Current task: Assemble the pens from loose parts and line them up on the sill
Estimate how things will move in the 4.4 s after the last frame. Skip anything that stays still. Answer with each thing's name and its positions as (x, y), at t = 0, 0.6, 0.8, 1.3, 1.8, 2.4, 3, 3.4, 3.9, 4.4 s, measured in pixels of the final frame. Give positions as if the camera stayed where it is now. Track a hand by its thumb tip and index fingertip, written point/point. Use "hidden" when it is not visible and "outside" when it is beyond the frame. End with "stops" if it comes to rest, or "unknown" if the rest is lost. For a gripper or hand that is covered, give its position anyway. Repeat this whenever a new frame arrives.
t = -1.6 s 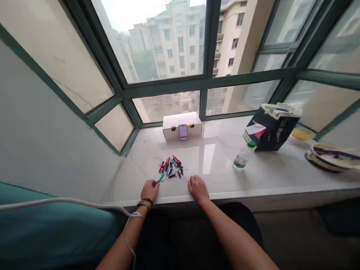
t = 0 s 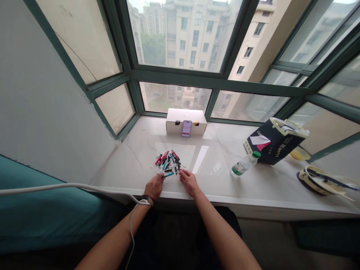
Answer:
thin pen refill: (178, 173) (171, 174) (168, 175) (164, 175) hidden hidden hidden hidden hidden hidden
left hand: (164, 179)/(164, 176) (165, 179)/(167, 175) (165, 179)/(167, 175) (164, 179)/(166, 178) (164, 179)/(166, 178) (164, 179)/(165, 178) (166, 181)/(167, 179) (166, 181)/(167, 179) (163, 184)/(166, 175) (162, 187)/(166, 175)
right hand: (182, 171)/(180, 170) (173, 173)/(172, 174) (170, 173)/(170, 175) (165, 175)/(165, 176) (175, 170)/(175, 169) (174, 170)/(175, 167) (174, 176)/(176, 174) (171, 177)/(171, 176) (165, 181)/(166, 179) (162, 185)/(163, 183)

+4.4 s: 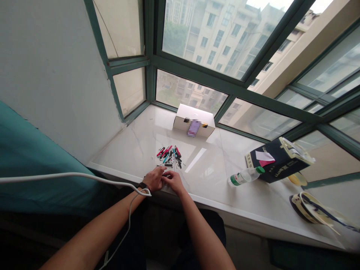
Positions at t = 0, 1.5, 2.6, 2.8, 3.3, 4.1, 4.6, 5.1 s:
right hand: (162, 178)/(162, 176) (161, 177)/(159, 178) (175, 176)/(176, 177) (178, 173)/(176, 176) (175, 175)/(176, 174) (175, 175)/(176, 175) (176, 175)/(176, 179) (178, 174)/(179, 171)

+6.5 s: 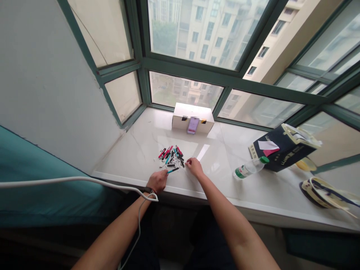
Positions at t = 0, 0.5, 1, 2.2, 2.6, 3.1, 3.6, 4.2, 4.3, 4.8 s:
right hand: (187, 163)/(188, 164) (185, 161)/(184, 162) (184, 169)/(184, 170) (182, 172)/(181, 172) (182, 173)/(182, 170) (182, 173)/(181, 171) (183, 170)/(182, 177) (182, 171)/(181, 172) (182, 172)/(181, 174) (182, 171)/(183, 178)

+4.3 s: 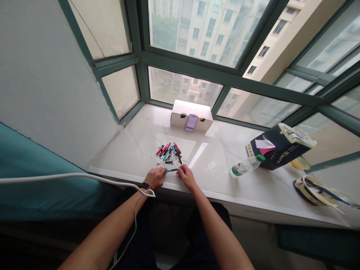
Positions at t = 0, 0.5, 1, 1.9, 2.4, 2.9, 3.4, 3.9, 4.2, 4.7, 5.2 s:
teal pen barrel: (170, 170) (170, 171) (170, 170) (170, 170) (169, 169) (148, 158) (145, 159) (141, 161) (139, 160) (139, 160) (142, 160)
black pen grip section: (175, 170) (175, 170) (175, 170) (175, 169) (174, 168) (145, 153) (138, 158) (135, 160) (133, 158) (134, 158) (136, 157)
left hand: (166, 173)/(167, 172) (166, 173)/(167, 173) (166, 173)/(167, 172) (166, 173)/(167, 172) (165, 173)/(166, 172) (151, 160)/(150, 158) (149, 160)/(147, 159) (147, 159)/(143, 159) stops
right hand: (179, 168)/(179, 170) (180, 167)/(181, 175) (180, 166)/(180, 175) (179, 166)/(179, 173) (180, 165)/(179, 171) (181, 165)/(181, 171) (180, 167)/(180, 171) (180, 167)/(179, 171) (164, 163)/(164, 164) (161, 155)/(160, 156) (159, 147)/(158, 148)

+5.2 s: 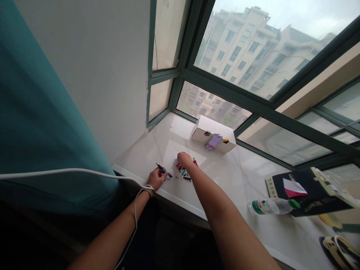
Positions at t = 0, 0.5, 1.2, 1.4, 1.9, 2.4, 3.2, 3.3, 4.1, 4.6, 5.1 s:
teal pen barrel: (164, 171) (162, 169) (186, 184) stops
black pen grip section: (160, 167) (158, 166) (181, 180) stops
left hand: (169, 173)/(166, 171) (168, 171)/(164, 169) (191, 188)/(185, 184) stops
right hand: (180, 160)/(179, 160) (180, 165)/(179, 166) (197, 196)/(195, 194) (197, 196)/(195, 195) (197, 196)/(197, 194) (195, 196)/(195, 194) (194, 195)/(194, 194) (194, 195)/(194, 194) (195, 196)/(195, 195) stops

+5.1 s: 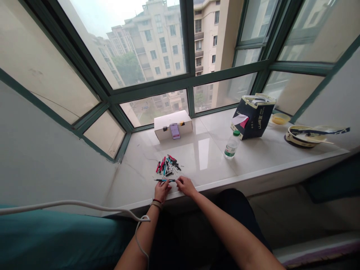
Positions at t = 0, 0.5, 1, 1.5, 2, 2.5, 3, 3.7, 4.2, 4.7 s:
teal pen barrel: (165, 181) (165, 180) (165, 181) (165, 181) (165, 180) (166, 180) (166, 180) (165, 180) (165, 179) (155, 177)
black pen grip section: (159, 180) (159, 180) (159, 180) (159, 179) (159, 179) (159, 179) (159, 179) (160, 179) (160, 176) (153, 170)
left hand: (169, 180)/(167, 180) (169, 180)/(166, 180) (169, 180)/(167, 180) (170, 180)/(167, 180) (169, 180)/(167, 180) (169, 180)/(167, 180) (170, 180)/(167, 180) (169, 180)/(167, 179) (168, 179)/(168, 177) (158, 179)/(155, 178)
right hand: (176, 181)/(177, 184) (176, 182)/(177, 181) (176, 182)/(177, 183) (176, 182)/(177, 184) (176, 182)/(176, 183) (176, 182)/(176, 185) (176, 182)/(176, 185) (174, 182)/(175, 185) (192, 170)/(192, 165) (193, 170)/(192, 165)

